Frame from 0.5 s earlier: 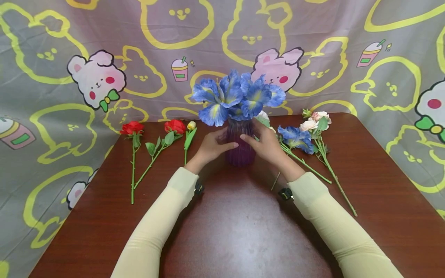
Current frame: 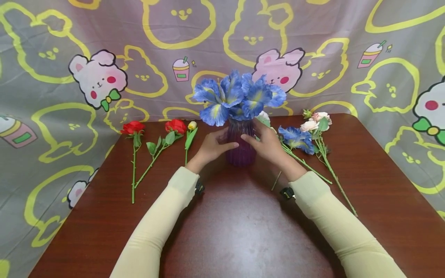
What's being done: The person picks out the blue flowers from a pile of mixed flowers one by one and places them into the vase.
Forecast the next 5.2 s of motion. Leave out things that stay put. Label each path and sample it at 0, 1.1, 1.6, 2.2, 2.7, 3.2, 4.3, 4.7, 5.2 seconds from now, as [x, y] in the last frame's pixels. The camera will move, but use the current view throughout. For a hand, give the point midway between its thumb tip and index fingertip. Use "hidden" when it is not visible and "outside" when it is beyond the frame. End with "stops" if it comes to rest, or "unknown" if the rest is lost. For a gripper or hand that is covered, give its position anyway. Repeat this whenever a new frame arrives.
white rose with long green stem: [291, 154] [291, 154] [286, 149] [285, 150] [281, 153] [274, 155] [263, 160] stops
right hand: [246, 125] [287, 143] [302, 161] [305, 167] [299, 172] [290, 179] [268, 187] [268, 188] [271, 183]

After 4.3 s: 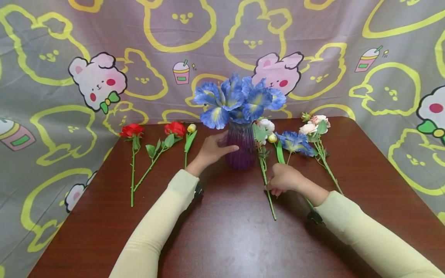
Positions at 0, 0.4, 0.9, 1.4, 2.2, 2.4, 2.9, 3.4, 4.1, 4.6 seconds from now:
blue iris flower: [294, 146] [294, 146] [294, 146] [294, 146] [294, 145] [294, 145] [293, 145] [292, 144] [295, 133] [297, 119]
right hand: [268, 189] [268, 190] [271, 186] [282, 177] [283, 180] [284, 180] [286, 180] [290, 176] [298, 168] [297, 160]

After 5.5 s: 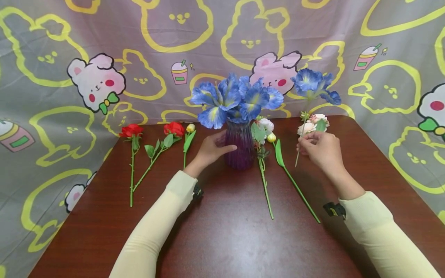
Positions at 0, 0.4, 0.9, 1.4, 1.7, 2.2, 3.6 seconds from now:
blue iris flower: [311, 90] [313, 80] [302, 75] [293, 76] [281, 82] [247, 102] [223, 125]
left hand: [233, 138] [233, 137] [232, 137] [227, 137] [226, 137] [232, 139] [217, 128]
right hand: [300, 140] [297, 136] [289, 132] [282, 133] [273, 137] [259, 145] [243, 157]

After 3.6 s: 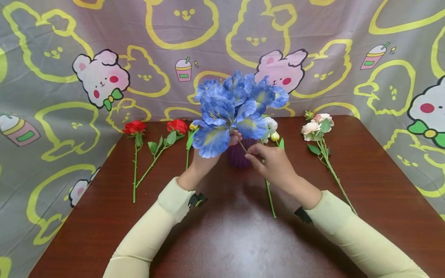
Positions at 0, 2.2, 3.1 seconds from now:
blue iris flower: [227, 124] hidden [154, 87]
right hand: [247, 156] [248, 130] [247, 130]

